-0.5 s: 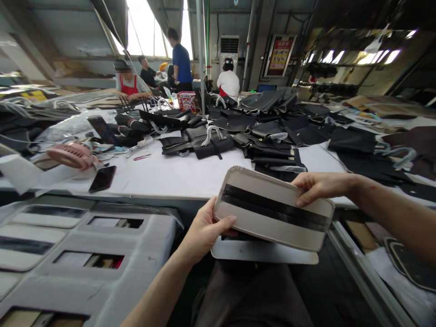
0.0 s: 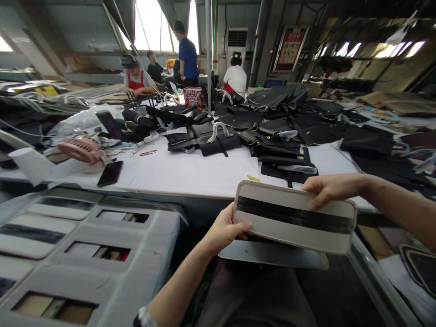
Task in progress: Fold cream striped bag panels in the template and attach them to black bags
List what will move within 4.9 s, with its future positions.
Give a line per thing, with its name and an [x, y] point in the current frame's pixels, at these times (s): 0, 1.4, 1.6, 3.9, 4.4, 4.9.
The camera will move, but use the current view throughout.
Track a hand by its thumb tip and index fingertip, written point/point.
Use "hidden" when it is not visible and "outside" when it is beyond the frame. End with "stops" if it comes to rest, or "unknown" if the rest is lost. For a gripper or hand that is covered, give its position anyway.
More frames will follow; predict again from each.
cream panel with black stripe: [294, 216] [270, 238] [266, 238] [269, 232] stops
black bag with cream lining: [272, 253] [272, 253] [272, 253] hidden hidden [273, 225]
left hand: [253, 227]/[249, 213] [230, 251]/[226, 231] [229, 251]/[227, 230] unknown
right hand: [313, 213]/[299, 213] [275, 226]/[262, 216] [263, 226]/[251, 219] [239, 252]/[227, 226] stops

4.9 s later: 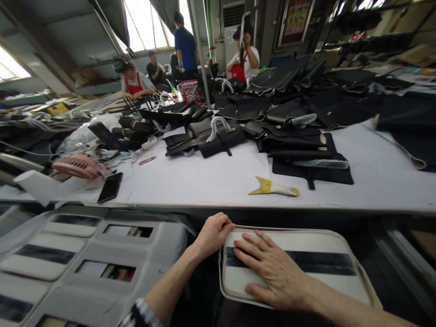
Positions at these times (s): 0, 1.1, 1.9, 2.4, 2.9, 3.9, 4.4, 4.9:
black bag with cream lining: [296, 272] [299, 277] [299, 276] [303, 275] [304, 275] [297, 268] [299, 276] [297, 272]
left hand: [233, 225]/[232, 232] [220, 251]/[221, 251] [223, 255]/[222, 266] [224, 256]/[223, 265] [229, 256]/[221, 263] [229, 247]/[219, 258] [224, 251]/[219, 266] [228, 249]/[220, 256]
right hand: [251, 294]/[233, 254] [251, 291]/[234, 254] [250, 288]/[232, 264] [251, 290]/[234, 265] [253, 290]/[234, 265] [248, 281]/[233, 249] [249, 291]/[232, 255] [249, 290]/[236, 246]

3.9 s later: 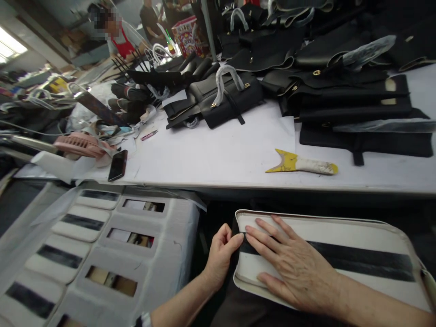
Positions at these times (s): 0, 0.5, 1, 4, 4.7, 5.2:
cream panel with black stripe: [327, 261] [329, 273] [325, 265] [309, 253] [303, 253] [303, 250]
black bag with cream lining: [330, 270] [334, 284] [329, 274] [307, 258] stops
left hand: [241, 235]/[228, 244] [235, 241]/[228, 254] [240, 238]/[230, 242] outside outside outside
right hand: [263, 275]/[245, 240] [263, 286]/[244, 247] [264, 289]/[248, 238] outside/[378, 244] outside/[429, 265] outside/[429, 266]

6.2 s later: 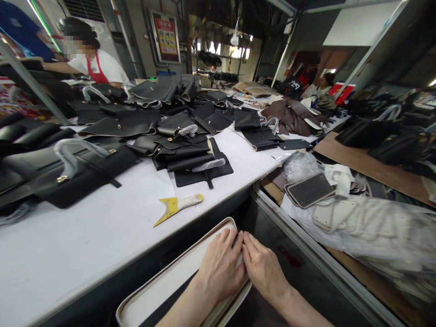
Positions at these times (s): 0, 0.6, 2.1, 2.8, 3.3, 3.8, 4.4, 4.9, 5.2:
cream panel with black stripe: [189, 287] [193, 280] [201, 269] [199, 273] [197, 276] [192, 282] [190, 286] [188, 291] [194, 289]
black bag with cream lining: [194, 292] [197, 288] hidden hidden [201, 283] [197, 288] [196, 291] [196, 295] [202, 291]
left hand: [244, 263]/[246, 234] [248, 264]/[245, 233] [248, 263]/[246, 237] [250, 262]/[248, 231] [248, 261]/[246, 233] [247, 266]/[247, 237] [246, 264]/[244, 239] [222, 264]/[230, 250] [188, 290]/[195, 266]
right hand: [246, 246]/[241, 233] [243, 227]/[239, 242] unknown

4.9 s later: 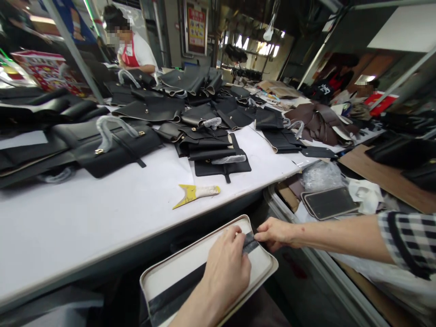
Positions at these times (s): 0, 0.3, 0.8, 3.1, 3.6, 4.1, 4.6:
cream panel with black stripe: [204, 274] [210, 273] [208, 273] [235, 249] [230, 255] [224, 261] [219, 268]
black bag with cream lining: [210, 280] [215, 278] [214, 279] hidden hidden [224, 253] [221, 263]
left hand: [241, 257]/[249, 245] [207, 273]/[214, 253] [207, 267]/[211, 249] [222, 240]/[236, 220] unknown
right hand: [252, 241]/[264, 242] [252, 242]/[259, 244] [249, 235]/[254, 244] unknown

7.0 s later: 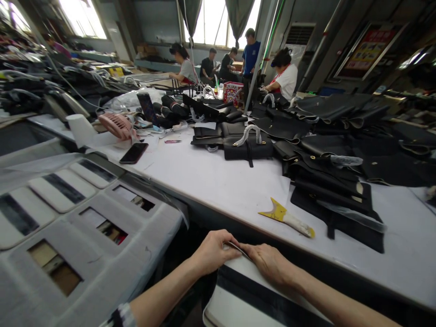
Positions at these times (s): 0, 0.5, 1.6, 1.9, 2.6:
cream panel with black stripe: [262, 298] [262, 298] [283, 305] stops
black bag with cream lining: [264, 292] [264, 293] [285, 298] [287, 302] [286, 296]
left hand: [240, 255]/[241, 249] [239, 247]/[236, 249] [261, 262]/[256, 253] [262, 263]/[259, 257] [253, 255]/[248, 253]
right hand: [245, 249]/[233, 246] [236, 245]/[233, 259] [291, 271]/[275, 259] [284, 273]/[268, 255] [303, 280]/[287, 265]

